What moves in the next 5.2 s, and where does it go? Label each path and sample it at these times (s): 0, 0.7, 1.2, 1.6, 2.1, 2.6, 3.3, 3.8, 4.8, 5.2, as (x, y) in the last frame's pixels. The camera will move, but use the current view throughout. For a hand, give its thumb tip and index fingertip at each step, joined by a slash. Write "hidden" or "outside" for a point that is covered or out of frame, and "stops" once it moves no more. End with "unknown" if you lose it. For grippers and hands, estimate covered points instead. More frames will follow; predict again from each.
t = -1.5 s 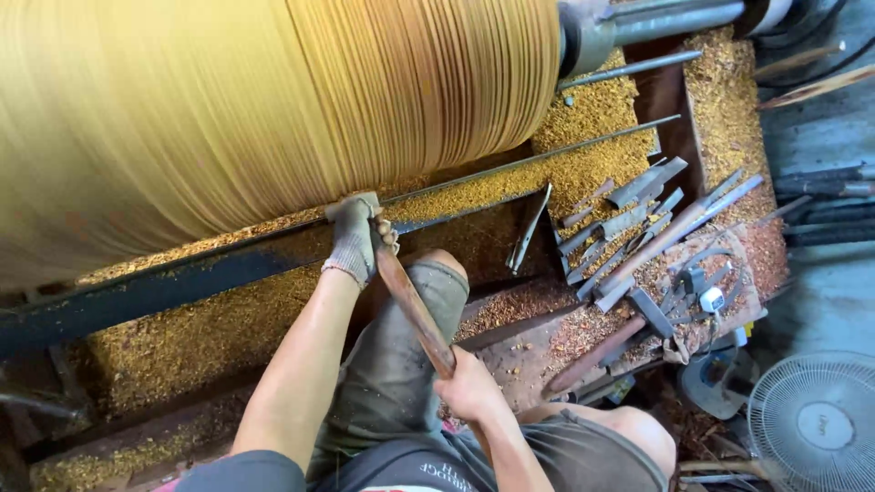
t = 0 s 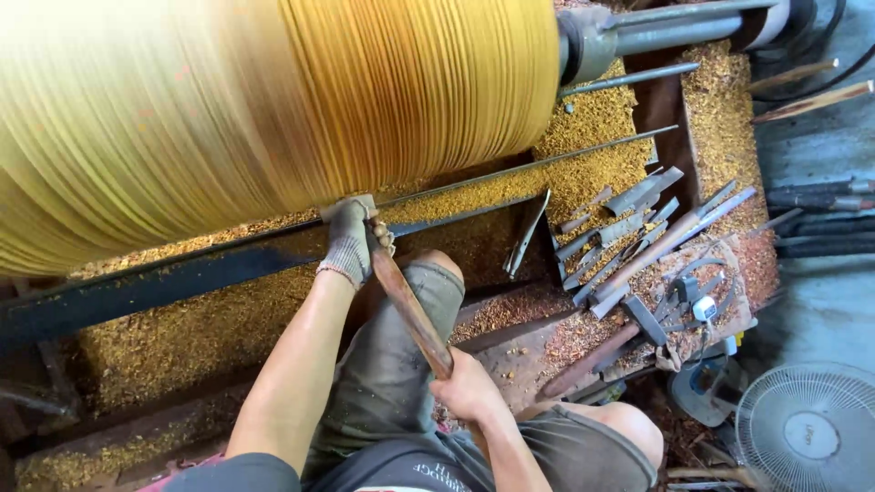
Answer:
right hand: (434, 384)/(438, 362) (426, 372)/(438, 350) (427, 369)/(440, 349) (428, 367)/(440, 352) (428, 370)/(440, 349) (427, 364)/(440, 345) (430, 361)/(440, 342) (427, 367)/(440, 350) stops

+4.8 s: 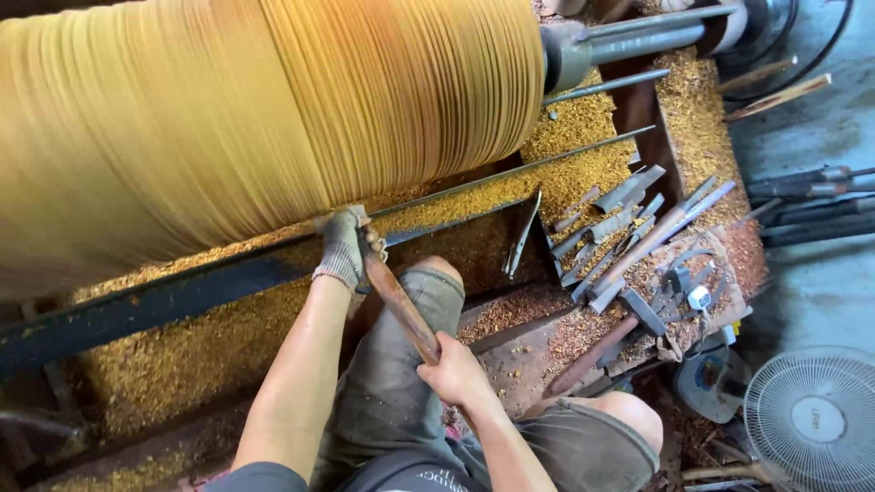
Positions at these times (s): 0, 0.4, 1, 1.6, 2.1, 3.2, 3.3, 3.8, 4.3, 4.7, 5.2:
left hand: (366, 212)/(363, 222) (359, 212)/(363, 219) (362, 212)/(362, 221) (353, 212)/(360, 220) (357, 212)/(357, 221) (352, 210)/(356, 219) (346, 213)/(354, 220) (353, 213)/(354, 222) stops

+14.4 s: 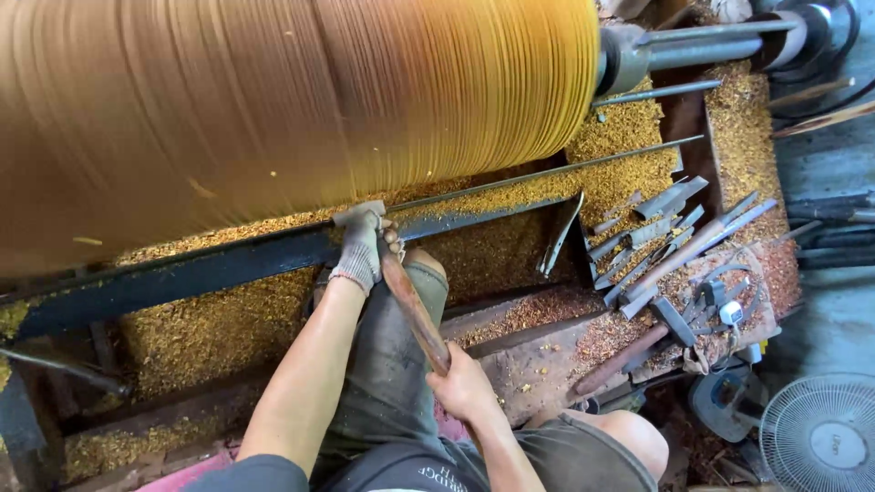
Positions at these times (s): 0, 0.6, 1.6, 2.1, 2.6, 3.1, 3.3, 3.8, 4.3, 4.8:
left hand: (378, 219)/(389, 225) (382, 221)/(390, 226) (381, 223)/(387, 226) (383, 223)/(389, 226) (387, 217)/(393, 223) (393, 221)/(400, 223) (389, 222)/(398, 224) (381, 216)/(391, 226) (392, 217)/(399, 224) (403, 220)/(414, 225)

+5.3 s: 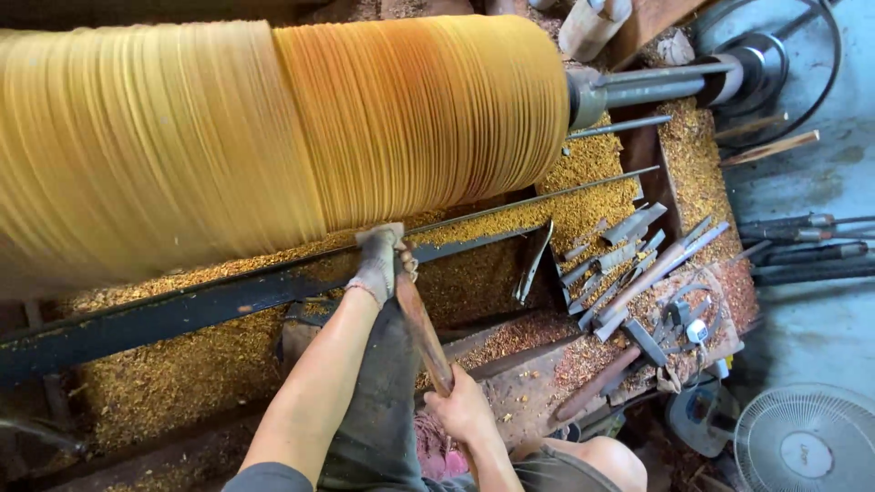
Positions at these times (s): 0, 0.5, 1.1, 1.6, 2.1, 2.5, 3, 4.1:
long wooden-handled turning chisel: (424, 333) (460, 321) (479, 320) (454, 322) (422, 326) (400, 323) stops
left hand: (403, 241)/(409, 244) (453, 226)/(458, 233) (476, 223)/(483, 230) (440, 228)/(444, 237) (394, 232)/(397, 239) (366, 239)/(372, 241) stops
right hand: (429, 395)/(445, 374) (454, 381)/(472, 361) (469, 374)/(484, 362) (455, 382)/(474, 361) (431, 388)/(447, 369) (412, 383)/(427, 363) stops

